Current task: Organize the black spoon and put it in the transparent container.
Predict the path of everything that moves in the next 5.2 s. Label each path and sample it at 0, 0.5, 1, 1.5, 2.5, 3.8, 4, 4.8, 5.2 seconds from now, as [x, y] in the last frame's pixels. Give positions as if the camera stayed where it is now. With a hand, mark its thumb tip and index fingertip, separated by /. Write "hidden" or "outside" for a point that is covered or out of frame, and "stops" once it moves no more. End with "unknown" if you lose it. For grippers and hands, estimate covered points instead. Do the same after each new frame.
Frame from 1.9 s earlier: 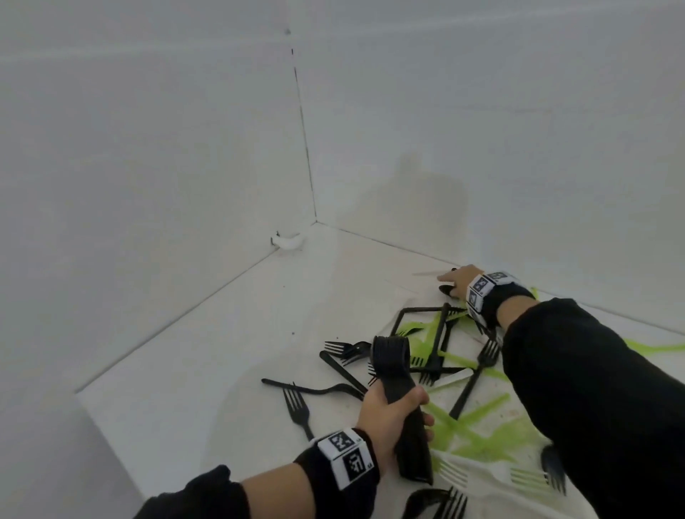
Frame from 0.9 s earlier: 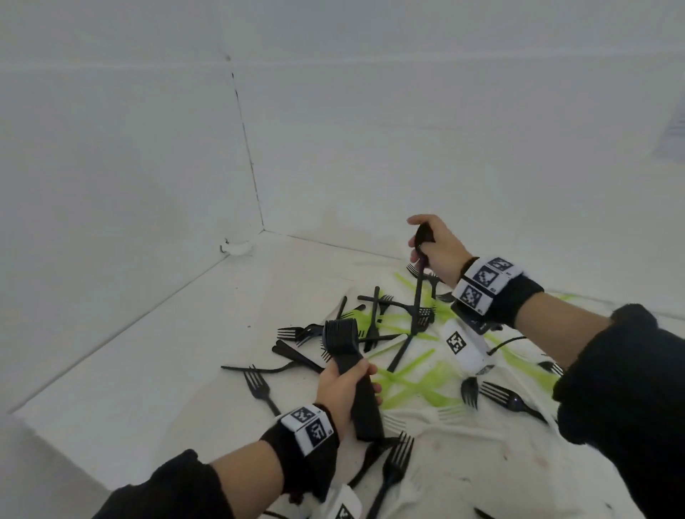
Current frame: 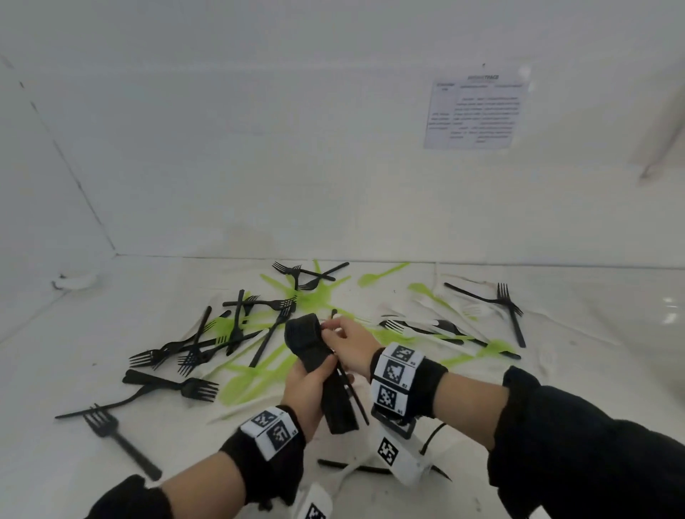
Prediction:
stack of black spoons: [322, 372] [351, 388] [345, 425] [358, 418] [363, 382] [303, 374] [287, 378] [278, 398] [302, 407]
black plastic spoon: [471, 339] [471, 339] [456, 334] [453, 335] [416, 322] [323, 356] [302, 367] [290, 391] [314, 393]
left hand: [335, 357]/[340, 347] [369, 377]/[362, 370] [363, 410]/[353, 405] [376, 405]/[365, 400] [379, 375]/[372, 370] [315, 361]/[316, 354] [298, 371]/[298, 360] [286, 382]/[290, 372] [313, 389]/[316, 376]
right hand: [323, 331]/[319, 329] [389, 338]/[379, 331] [461, 342]/[472, 335] [453, 328]/[456, 320] [413, 325]/[423, 330] [318, 362]/[307, 363] [300, 376]/[291, 372] [293, 380]/[288, 367] [316, 385]/[307, 381]

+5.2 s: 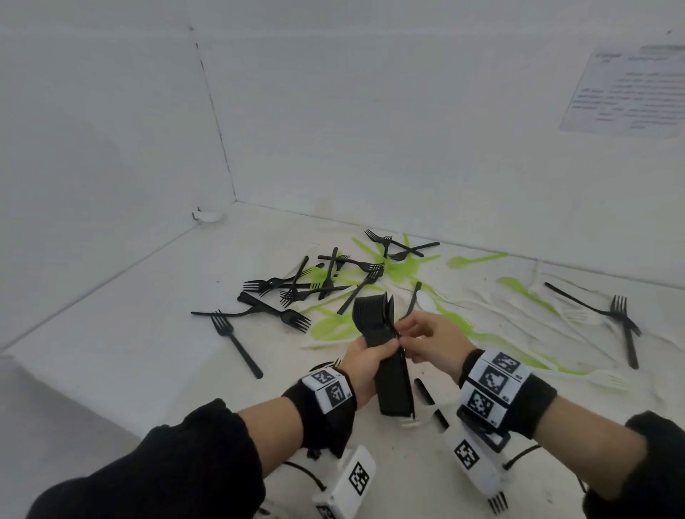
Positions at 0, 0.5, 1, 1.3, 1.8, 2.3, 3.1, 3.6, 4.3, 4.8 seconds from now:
stack of black spoons: [384, 355] [402, 376] [360, 380] [337, 381] [312, 383] [350, 393] [420, 404] [547, 428] outside outside
white plastic spoon: [430, 307] [430, 307] [437, 308] [432, 305] hidden hidden [429, 373] hidden hidden hidden
left hand: [397, 343]/[401, 332] [418, 367]/[416, 350] [379, 369]/[369, 366] [357, 371]/[347, 368] [332, 375]/[320, 371] [373, 387]/[363, 380] [437, 400]/[435, 384] [563, 420]/[560, 401] outside outside
right hand: [400, 339]/[395, 332] [413, 353]/[402, 346] [453, 328]/[450, 323] [439, 321]/[437, 314] [450, 318]/[452, 319] [470, 318]/[478, 318] [442, 398]/[423, 373] [557, 450]/[558, 392] outside outside

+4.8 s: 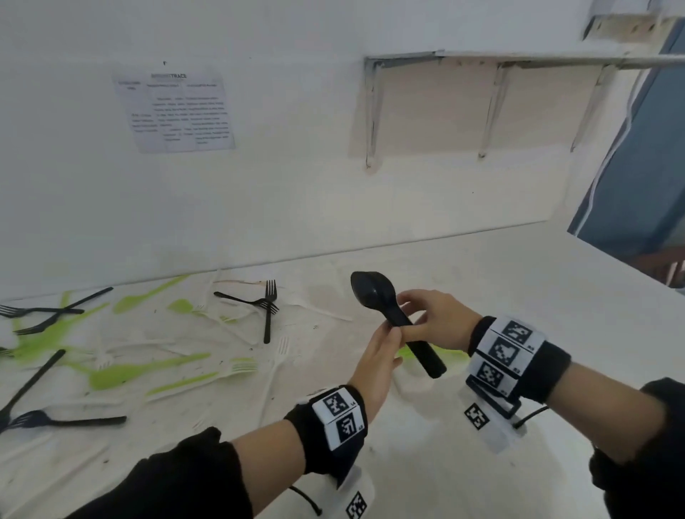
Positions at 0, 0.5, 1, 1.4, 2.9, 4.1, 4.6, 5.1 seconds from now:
stack of black spoons: [399, 322] [431, 292] [458, 346] [459, 349] [443, 356] [441, 354] [441, 354] [471, 351]
transparent container with green spoons: [460, 358] [460, 358] [460, 358] [460, 358] [460, 358] [459, 342] [447, 342] [472, 337]
left hand: [398, 326]/[407, 311] [434, 327]/[412, 296] [442, 362]/[439, 326] [445, 342]/[431, 311] [397, 320]/[381, 311] [391, 336]/[369, 330] [385, 342]/[386, 345] [415, 347]/[426, 353]
right hand: [392, 332]/[387, 307] [437, 291]/[460, 240] [474, 360]/[444, 332] [461, 359]/[449, 355] [471, 353]/[445, 317] [531, 296]/[528, 276] [528, 321]/[522, 328] [551, 308]/[544, 319]

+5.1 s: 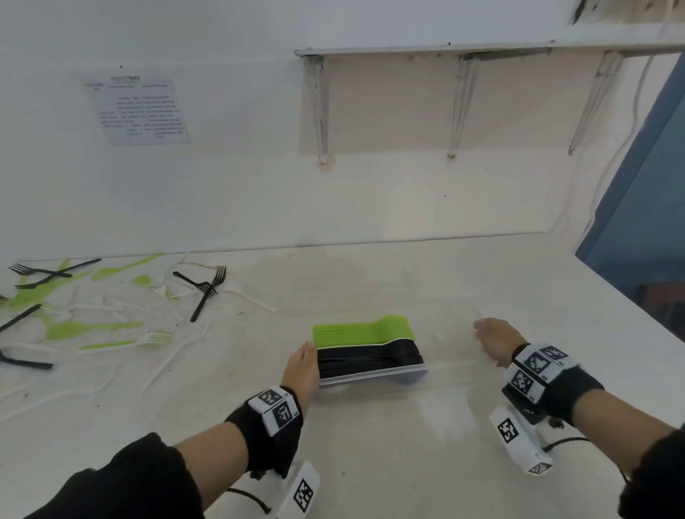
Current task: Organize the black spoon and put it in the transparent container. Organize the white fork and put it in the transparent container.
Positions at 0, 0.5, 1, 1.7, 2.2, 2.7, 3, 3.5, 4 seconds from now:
stack of black spoons: [369, 358] [470, 333] [499, 308] [490, 297] [498, 294] stops
transparent container with green spoons: [398, 347] [492, 326] [518, 304] [507, 295] [516, 292] stops
left hand: [311, 345]/[328, 353] [420, 314]/[425, 327] [454, 290]/[447, 293] [446, 283]/[435, 281] [460, 290]/[441, 287] [358, 336]/[346, 315] [277, 315]/[268, 301] [294, 287]/[281, 288] [283, 304]/[277, 304]
right hand: [481, 327]/[477, 339] [568, 307]/[566, 320] [590, 293]/[584, 302] [579, 290]/[575, 288] [575, 269]/[582, 259] [395, 283]/[390, 272] [381, 278]/[398, 265] [425, 277]/[425, 279] [419, 290]/[417, 291]

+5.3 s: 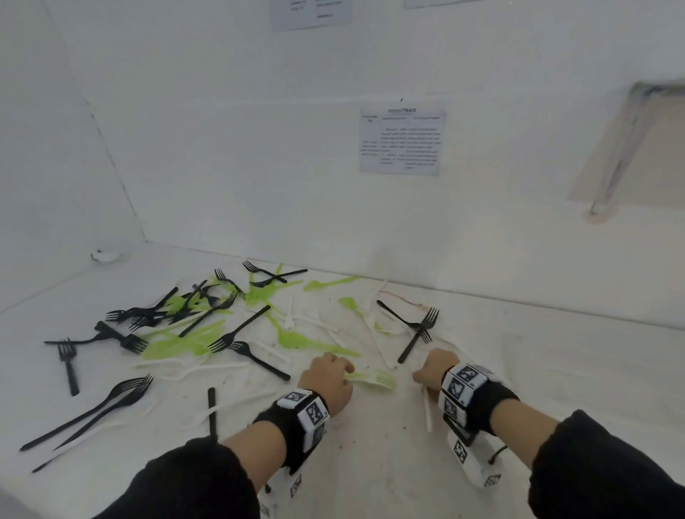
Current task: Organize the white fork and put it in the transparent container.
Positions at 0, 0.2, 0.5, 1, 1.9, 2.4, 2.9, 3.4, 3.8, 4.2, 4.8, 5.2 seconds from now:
white plastic fork: [359, 378] [367, 375] [339, 343] [313, 330] [208, 350] [201, 352] [191, 350] [165, 342] [151, 325] [179, 328] stops
white plastic fork: [427, 398] [442, 389] [412, 359] [332, 341] hidden hidden hidden hidden hidden hidden hidden hidden
black plastic fork: [213, 423] [213, 423] [213, 423] [213, 423] [213, 423] [240, 353] [266, 355] [261, 347] stops
white plastic fork: [230, 405] [230, 405] [230, 405] [230, 405] [230, 405] [218, 391] [211, 390] [199, 354] [193, 348] [187, 328] [186, 280] [172, 284]
left hand: [346, 374]/[351, 363] [353, 377]/[361, 363] [352, 361]/[353, 358] [314, 324]/[329, 328] [200, 349]/[204, 340] [194, 359]/[201, 358] [183, 354]/[191, 354] [160, 344]/[171, 342] [149, 326]/[152, 331] [162, 327]/[172, 336] stops
right hand: [413, 370]/[428, 367] [424, 367]/[431, 368] [411, 359]/[410, 356] [328, 327]/[328, 319] [225, 418]/[195, 422] [239, 341]/[231, 344] [265, 358]/[263, 345] [224, 348]/[220, 345] [215, 346]/[224, 349] [182, 344]/[208, 355] [198, 293]/[195, 296] [173, 296]/[185, 297]

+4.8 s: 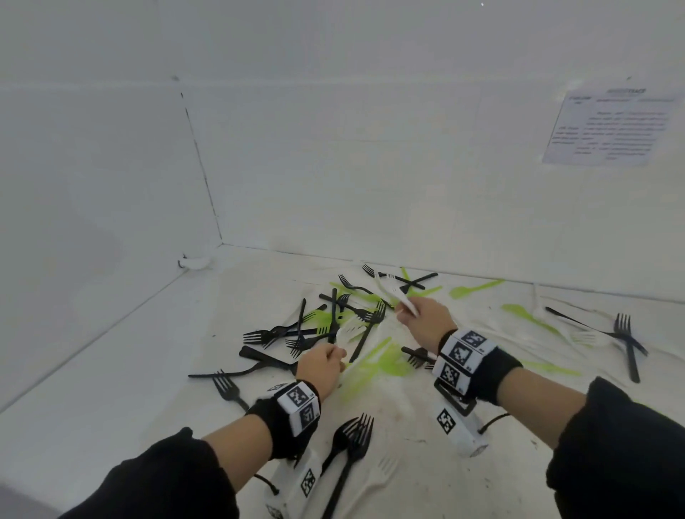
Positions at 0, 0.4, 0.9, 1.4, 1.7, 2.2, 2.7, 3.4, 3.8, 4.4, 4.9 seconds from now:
white plastic fork: [342, 345] [356, 352] [344, 352] [338, 352] [340, 357] [308, 366] [291, 368] [292, 373] [295, 372] [361, 345] [405, 366]
white plastic fork: [399, 296] [377, 302] [358, 356] [358, 355] [346, 363] hidden hidden hidden hidden hidden hidden
white plastic fork: hidden hidden hidden hidden hidden hidden hidden [318, 334] [333, 312] [395, 316] [455, 336]
left hand: [337, 346]/[346, 354] [352, 352]/[370, 362] [345, 359]/[364, 360] [342, 352]/[355, 354] [343, 359]/[358, 354] [303, 349]/[318, 352] [282, 348]/[297, 349] [288, 355]/[298, 355] [290, 355]/[300, 355] [364, 336]/[370, 339] [404, 351]/[416, 355]
right hand: [399, 312]/[393, 314] [365, 315]/[373, 315] [350, 349]/[359, 342] [345, 363]/[359, 358] [334, 349]/[347, 347] [322, 304]/[311, 305] [281, 308]/[288, 303] [333, 354]/[329, 345] [344, 322]/[354, 331] [386, 338]/[391, 338] [448, 349]/[456, 360]

